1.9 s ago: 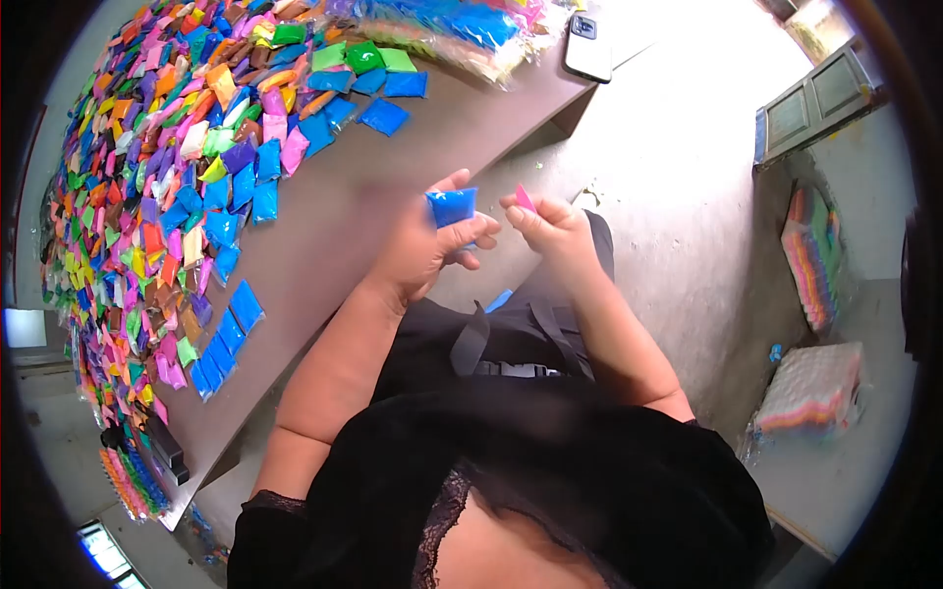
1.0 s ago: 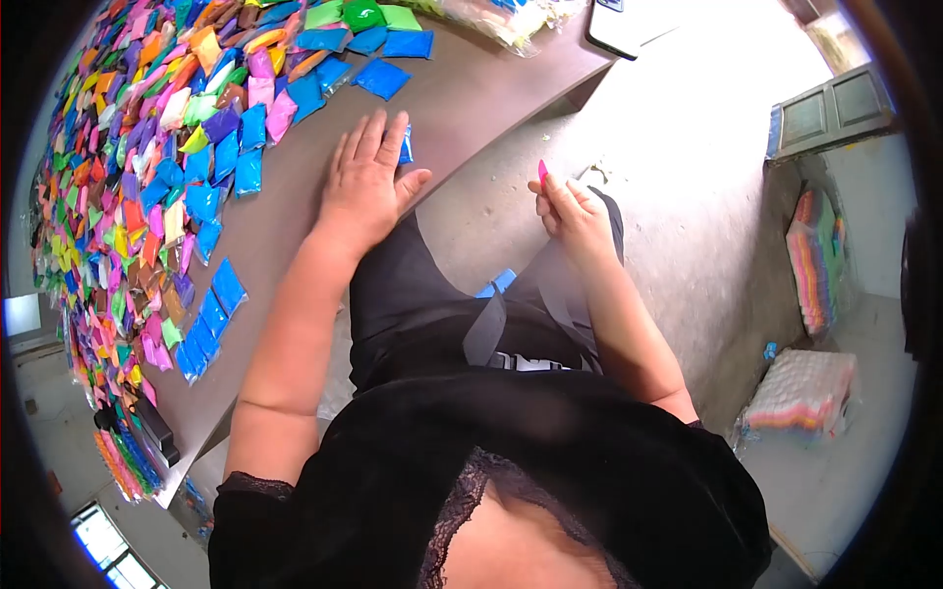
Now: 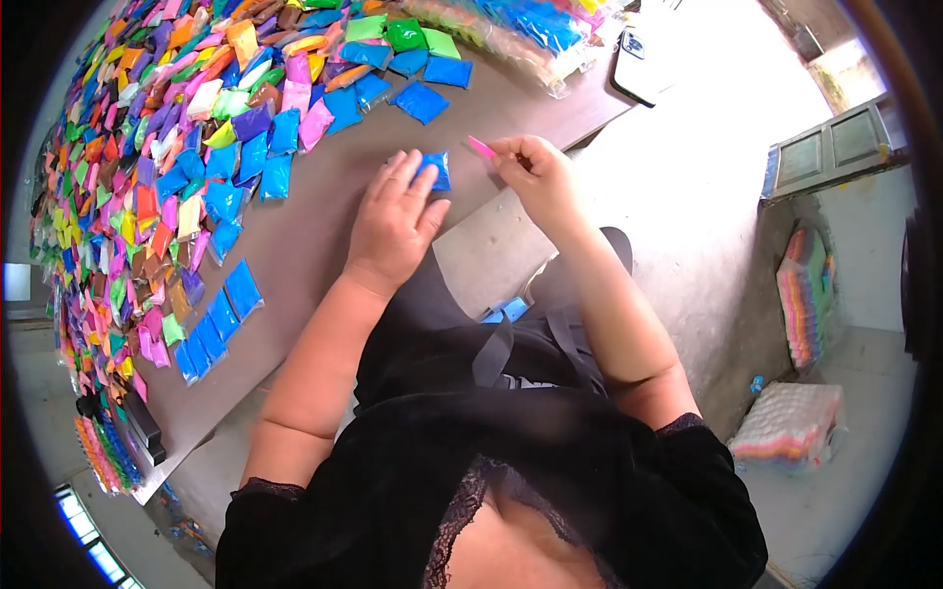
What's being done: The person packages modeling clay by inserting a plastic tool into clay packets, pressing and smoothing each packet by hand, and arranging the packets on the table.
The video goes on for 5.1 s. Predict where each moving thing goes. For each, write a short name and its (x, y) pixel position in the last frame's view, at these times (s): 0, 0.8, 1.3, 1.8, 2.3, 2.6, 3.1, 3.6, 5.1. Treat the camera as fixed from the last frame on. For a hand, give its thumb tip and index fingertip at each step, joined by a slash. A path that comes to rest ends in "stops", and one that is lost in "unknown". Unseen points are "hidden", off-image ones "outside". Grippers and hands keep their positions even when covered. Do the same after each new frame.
pink plastic tool: (482, 149) (457, 139) (465, 135) (424, 157) (439, 127) (444, 125) (412, 168) (406, 165) (417, 162)
blue clay packet: (433, 172) (433, 176) (416, 168) (422, 162) (410, 165) (412, 166) (414, 176) (411, 172) (408, 161)
left hand: (447, 210)/(438, 167) (442, 206)/(432, 180) (399, 201)/(413, 175) (419, 202)/(420, 169) (386, 183)/(401, 171) (421, 199)/(422, 175) (416, 215)/(416, 183) (416, 214)/(417, 184) (402, 202)/(415, 172)
right hand: (496, 160)/(493, 150) (473, 148)/(473, 140) (481, 146)/(479, 141) (450, 158)/(447, 150) (455, 137)/(458, 131) (461, 135)/(464, 127) (431, 172)/(430, 162) (423, 159)/(423, 157) (434, 168)/(437, 162)

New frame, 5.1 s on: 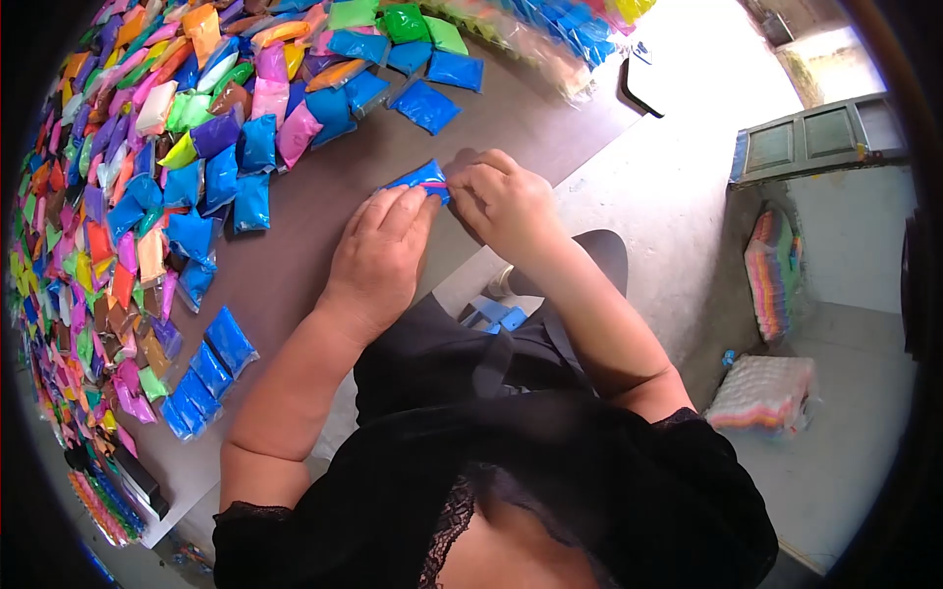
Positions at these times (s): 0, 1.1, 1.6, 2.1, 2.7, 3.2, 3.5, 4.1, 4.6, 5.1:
pink plastic tool: (433, 186) (436, 163) (444, 162) (424, 174) (448, 160) (441, 174) (444, 159) (491, 105) (519, 180) (529, 240)
blue clay packet: (423, 184) (427, 183) (432, 183) (427, 182) (432, 183) (433, 182) (433, 182) (438, 193) (453, 195) (474, 253)
left hand: (418, 234)/(432, 199) (421, 241)/(434, 207) (423, 248)/(439, 218) (422, 249)/(438, 215) (427, 252)/(445, 216) unknown
right hand: (455, 193)/(457, 185) (455, 174)/(456, 167) (466, 172)/(466, 165) (449, 177)/(450, 168) (466, 171)/(469, 162) (470, 178)/(472, 168) (466, 167)/(469, 160) (500, 126)/(499, 121) (530, 196)/(526, 187) (533, 247)/(532, 242)

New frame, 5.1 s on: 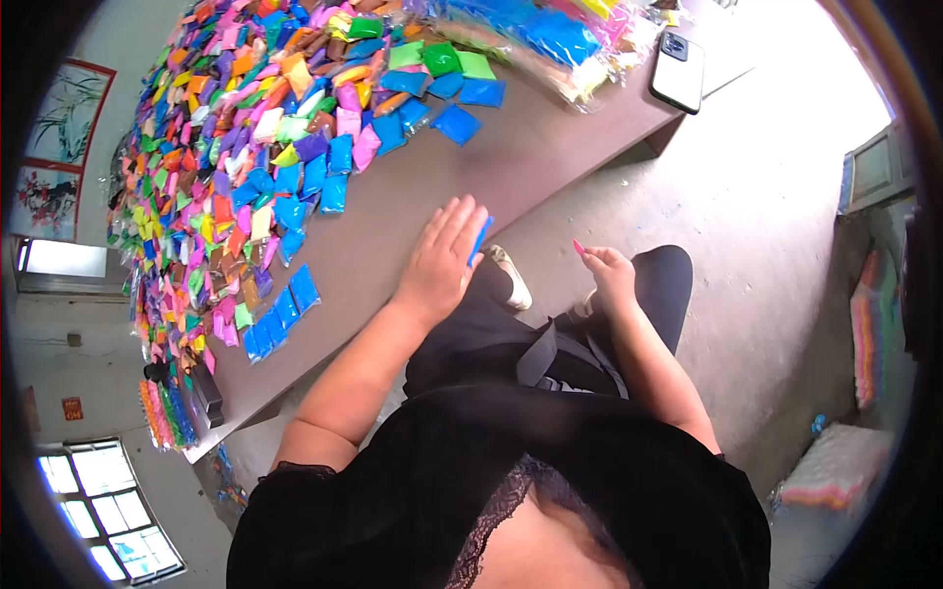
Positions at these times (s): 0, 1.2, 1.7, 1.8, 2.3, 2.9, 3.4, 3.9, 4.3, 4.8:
blue clay packet: (479, 239) (362, 241) (328, 264) (321, 268) stops
blue clay packet: (457, 124) (457, 124) (457, 124) (457, 124) (457, 124) (462, 123) (472, 192) (452, 210) (457, 188) (455, 208)
left hand: (487, 260)/(478, 204) (327, 219)/(308, 201) (346, 278)/(330, 249) (338, 286)/(317, 253) (337, 285)/(314, 256) (493, 142)/(457, 98) (502, 232)/(468, 176) (461, 222)/(446, 175) (487, 226)/(454, 176) (466, 234)/(466, 202)

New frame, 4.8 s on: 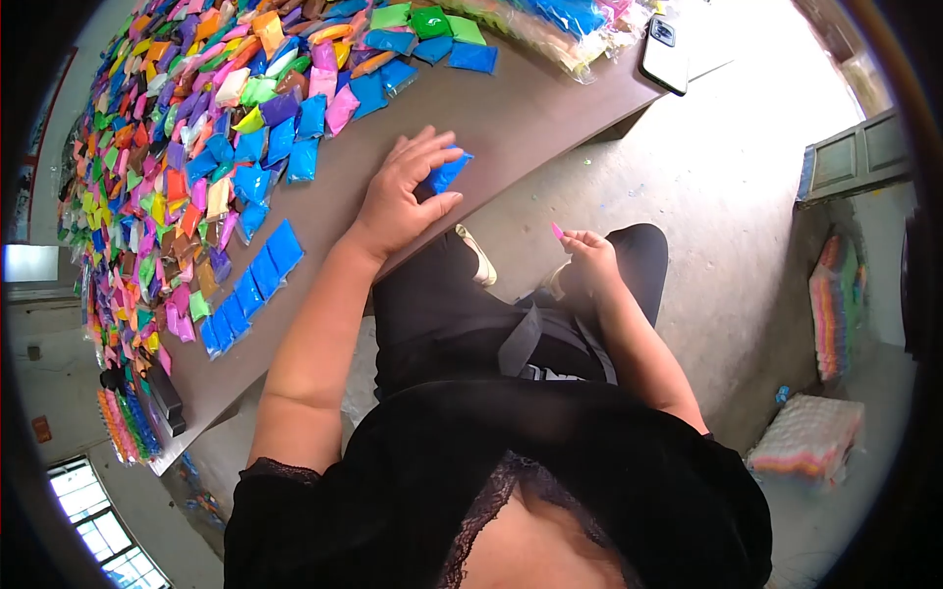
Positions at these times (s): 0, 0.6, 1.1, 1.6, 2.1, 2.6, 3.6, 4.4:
pink plastic tool: (557, 231) (470, 166) (478, 150) (485, 139) (466, 163) (454, 150) (486, 107) (486, 111)
blue clay packet: (446, 172) (461, 171) (463, 169) (457, 169) (462, 165) (463, 168) (459, 152) (462, 168)
left hand: (459, 200)/(460, 165) (439, 198)/(463, 175) (440, 195)/(465, 172) (430, 185)/(447, 174) (456, 201)/(464, 173) (456, 197)/(466, 174) (464, 172)/(456, 131) (465, 200)/(467, 155)
right hand: (562, 237)/(562, 235) (491, 172)/(495, 168) (496, 153)/(497, 152) (502, 146)/(503, 145) (489, 165)/(490, 161) (478, 149)/(476, 145) (500, 117)/(502, 113) (499, 123)/(501, 116)

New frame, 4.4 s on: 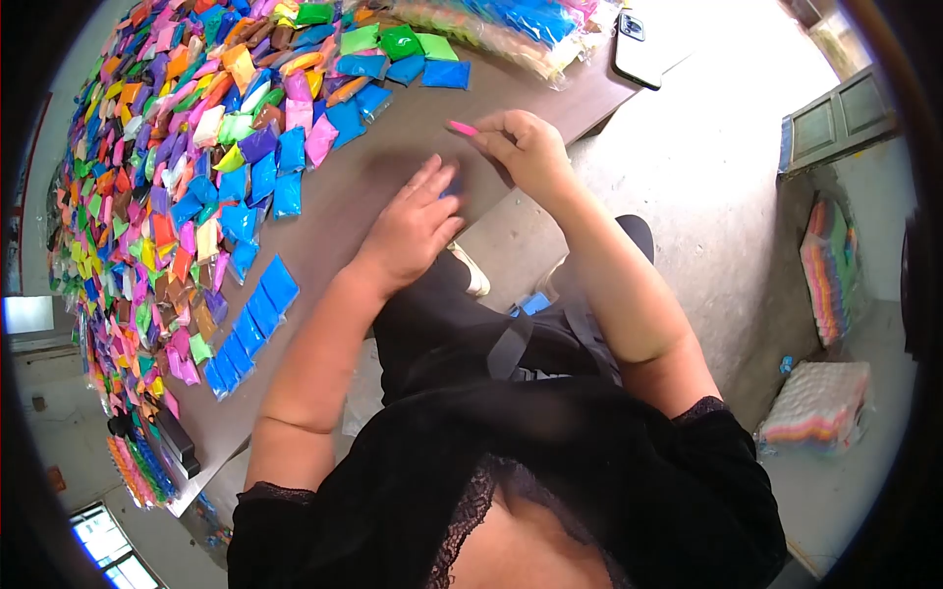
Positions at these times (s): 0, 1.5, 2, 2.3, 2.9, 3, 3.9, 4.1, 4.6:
pink plastic tool: (464, 130) (432, 180) (462, 166) (456, 164) (437, 172) (450, 154) (482, 141) (496, 165) (450, 169)
blue clay packet: (446, 188) (433, 176) (440, 184) (441, 183) (441, 182) (443, 183) (430, 171) (424, 171) (435, 167)
left hand: (453, 221)/(450, 176) (424, 231)/(437, 201) (430, 240)/(439, 205) (436, 240)/(444, 203) (438, 245)/(447, 209) (440, 248)/(449, 211) (431, 234)/(430, 188) (429, 236)/(418, 184) (431, 238)/(430, 195)
right hand: (479, 140)/(480, 132) (457, 183)/(456, 177) (478, 175)/(479, 171) (471, 177)/(472, 167) (462, 168)/(465, 167) (468, 162)/(471, 161) (497, 150)/(499, 146) (512, 177)/(509, 172) (471, 177)/(469, 168)

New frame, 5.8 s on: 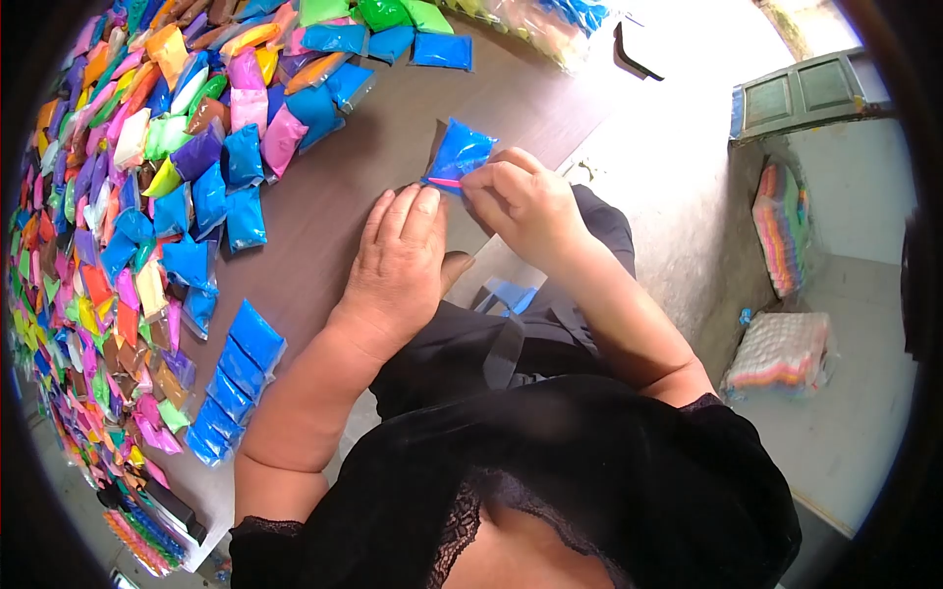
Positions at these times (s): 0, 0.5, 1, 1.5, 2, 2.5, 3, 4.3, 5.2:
pink plastic tool: (445, 183) (456, 135) (449, 165) (494, 88) (496, 84) (500, 86) (494, 91) (494, 91) (487, 95)
blue clay packet: (458, 158) (451, 155) (455, 153) (466, 161) (433, 134) (447, 157) (446, 167) (424, 151) (416, 161)
left hand: (458, 260)/(441, 200) (466, 259)/(445, 200) (469, 265)/(459, 200) (474, 247)/(461, 192) (443, 152)/(427, 124) (461, 152)/(437, 133) (476, 204)/(436, 142) (431, 169)/(410, 122) (425, 176)/(411, 137)
right hand: (473, 195)/(474, 183) (480, 144)/(485, 137) (477, 172)/(480, 164) (514, 100)/(516, 97) (517, 98)/(516, 92) (519, 97)/(518, 95) (516, 99)/(514, 99) (518, 99)/(511, 100) (511, 103)/(509, 97)

